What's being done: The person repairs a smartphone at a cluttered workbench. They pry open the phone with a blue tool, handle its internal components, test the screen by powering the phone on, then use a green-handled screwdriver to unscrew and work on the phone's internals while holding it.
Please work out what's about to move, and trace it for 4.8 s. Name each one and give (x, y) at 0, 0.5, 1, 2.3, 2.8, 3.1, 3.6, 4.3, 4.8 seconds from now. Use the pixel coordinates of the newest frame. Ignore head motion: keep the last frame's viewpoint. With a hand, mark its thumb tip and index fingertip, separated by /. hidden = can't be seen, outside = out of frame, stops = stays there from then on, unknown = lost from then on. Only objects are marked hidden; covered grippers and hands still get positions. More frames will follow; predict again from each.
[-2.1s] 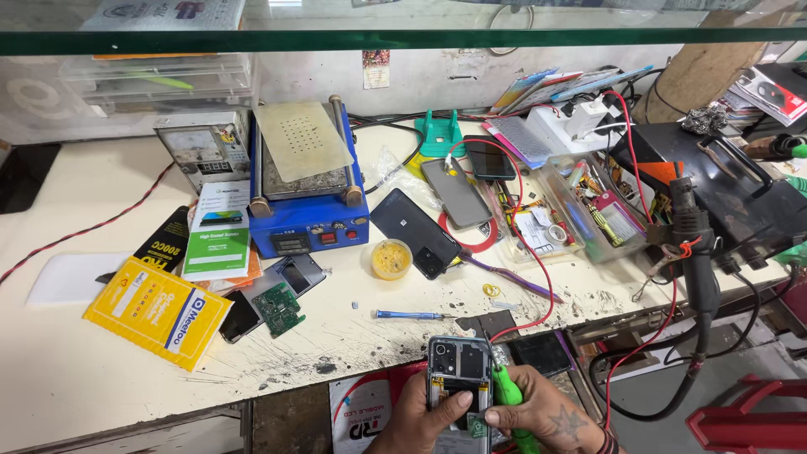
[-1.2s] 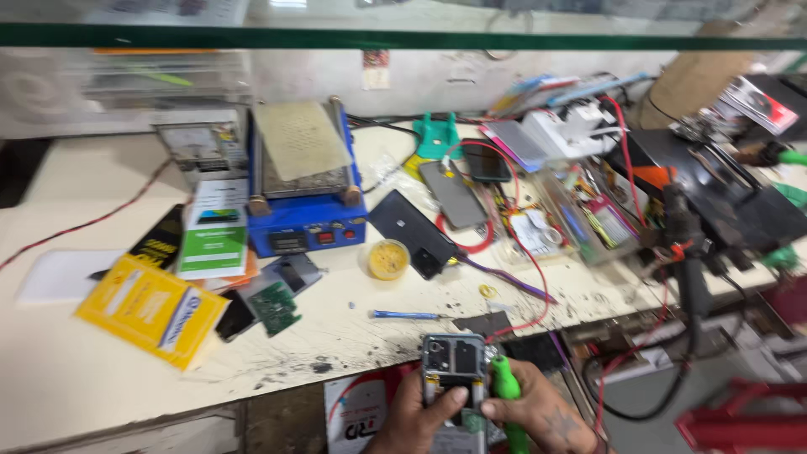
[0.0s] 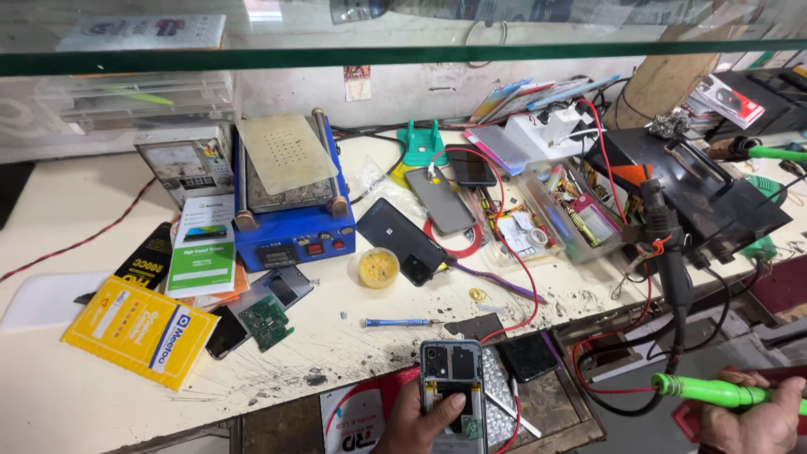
opened smartphone with exposed battery: (453, 406) (456, 406) (470, 415) (450, 356) (414, 354) (412, 356) (419, 359) (424, 364) (426, 365)
green-handled screwdriver: (725, 393) (715, 391) (640, 387) (522, 419) (511, 407) (514, 410) (513, 405) (514, 398) (512, 393)
left hand: (460, 399)/(468, 378) (461, 398)/(469, 378) (473, 414)/(481, 388) (459, 409)/(437, 345) (429, 379)/(415, 349) (427, 375)/(416, 352) (439, 376)/(424, 347) (444, 381)/(428, 349) (445, 385)/(433, 354)
right hand: outside/(768, 379) (792, 376)/(759, 373) (627, 361)/(616, 352) (487, 415)/(490, 396) (508, 412)/(498, 399) (500, 413)/(499, 394) (496, 409)/(500, 388) (495, 402)/(498, 382) (492, 396)/(499, 377)

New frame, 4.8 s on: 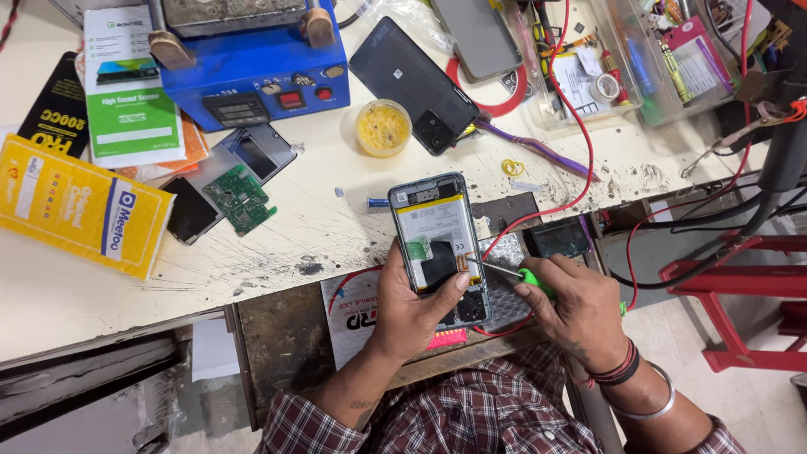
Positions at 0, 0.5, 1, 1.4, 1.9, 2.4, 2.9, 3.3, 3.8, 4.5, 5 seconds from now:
opened smartphone with exposed battery: (439, 252) (440, 255) (442, 259) (448, 262) (455, 262) (464, 271) (467, 278) (473, 283) (475, 285) (494, 286) (486, 291)
green-handled screwdriver: (540, 282) (539, 279) (539, 279) (543, 273) (549, 265) (556, 257) (561, 249) (571, 250) (592, 245) (619, 247) (606, 246)
left hand: (462, 276)/(448, 239) (465, 280)/(450, 243) (467, 284)/(451, 245) (471, 289)/(458, 248) (476, 290)/(462, 247) (481, 296)/(468, 249) (485, 304)/(476, 255) (493, 310)/(483, 260) (491, 316)/(482, 267) (501, 316)/(493, 261) (495, 321)/(486, 265)
right hand: (515, 285)/(526, 263) (514, 281)/(524, 262) (515, 278)/(524, 257) (517, 272)/(525, 251) (523, 264)/(533, 244) (531, 256)/(540, 235) (537, 245)/(543, 227) (543, 245)/(554, 227) (558, 241)/(571, 219) (582, 247)/(595, 224) (570, 248)/(584, 224)

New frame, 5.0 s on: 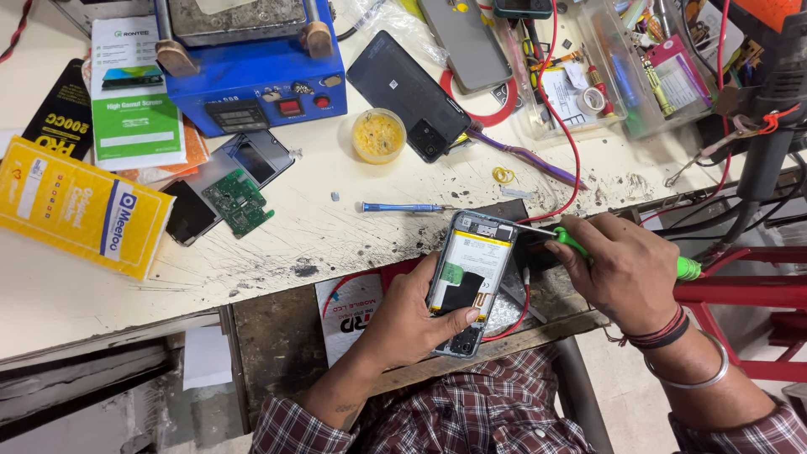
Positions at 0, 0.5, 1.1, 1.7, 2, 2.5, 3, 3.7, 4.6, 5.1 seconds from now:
opened smartphone with exposed battery: (470, 285) (486, 297) (474, 292) (480, 293) (476, 295) (477, 293) (479, 295) (475, 291) (470, 288) (470, 285)
green-handled screwdriver: (584, 243) (588, 233) (571, 254) (583, 254) (560, 265) (563, 262) (565, 262) (550, 273) (546, 270) (547, 266)
left hand: (478, 314)/(470, 261) (491, 330)/(485, 286) (477, 307)/(475, 271) (481, 309)/(475, 280) (478, 309)/(467, 290) (478, 307)/(464, 290) (480, 308)/(475, 278) (477, 305)/(465, 285) (471, 304)/(459, 284) (470, 301)/(458, 280)
right hand: (550, 245)/(563, 222) (551, 232)/(563, 218) (539, 253)/(551, 232) (551, 247)/(562, 229) (530, 264)/(542, 243) (532, 258)/(545, 240) (535, 258)/(547, 239) (517, 272)/(530, 253) (513, 267)/(526, 248) (513, 264)/(527, 246)

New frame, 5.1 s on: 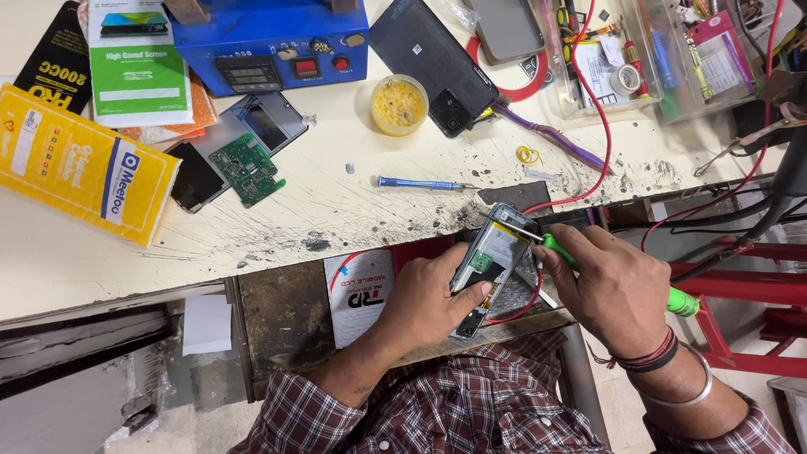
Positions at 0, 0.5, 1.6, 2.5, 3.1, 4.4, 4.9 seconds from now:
green-handled screwdriver: (572, 256) (576, 250) (549, 280) (559, 265) (562, 257) (574, 251) (580, 251)
right hand: (537, 252)/(553, 234) (541, 242)/(558, 228) (517, 280)/(528, 259) (524, 261)/(541, 241) (528, 250)/(544, 233) (538, 244)/(556, 229) (545, 243)/(562, 228)

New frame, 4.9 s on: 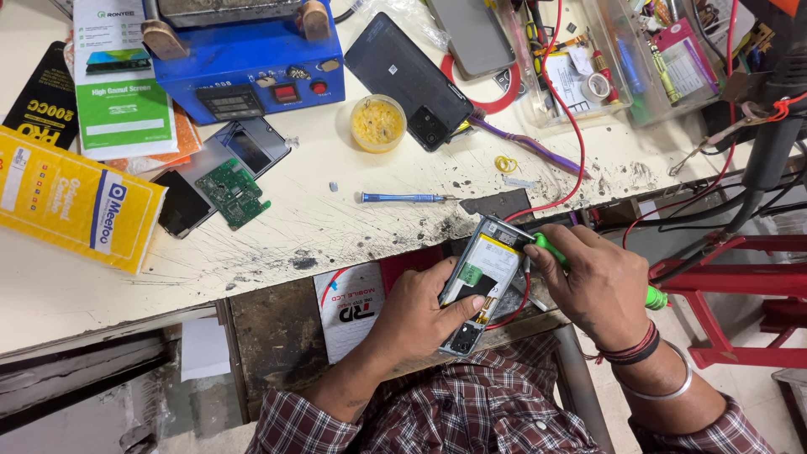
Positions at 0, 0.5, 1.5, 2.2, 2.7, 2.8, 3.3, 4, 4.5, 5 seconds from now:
opened smartphone with exposed battery: (479, 286) (482, 288) (480, 284) (469, 272) (453, 324) (417, 342) (382, 355) (412, 328) (407, 320) (403, 315)
green-handled screwdriver: (561, 255) (569, 255) (591, 266) (559, 281) (611, 292) (610, 300) (555, 353) (557, 367) (534, 333) (529, 329)
left hand: (482, 300)/(473, 273) (486, 303)/(481, 278) (481, 297)/(485, 273) (470, 284)/(475, 264) (447, 338)/(451, 314) (412, 356)/(412, 324) (378, 367)/(371, 329) (414, 337)/(415, 302) (395, 331)/(385, 287) (362, 325)/(367, 292)
right hand: (527, 248)/(543, 233) (536, 251)/(552, 236) (561, 260)/(576, 243) (536, 283)/(547, 265) (596, 292)/(599, 280) (592, 299)/(595, 287) (530, 362)/(525, 331) (550, 382)/(519, 346) (527, 335)/(516, 323) (522, 340)/(517, 310)

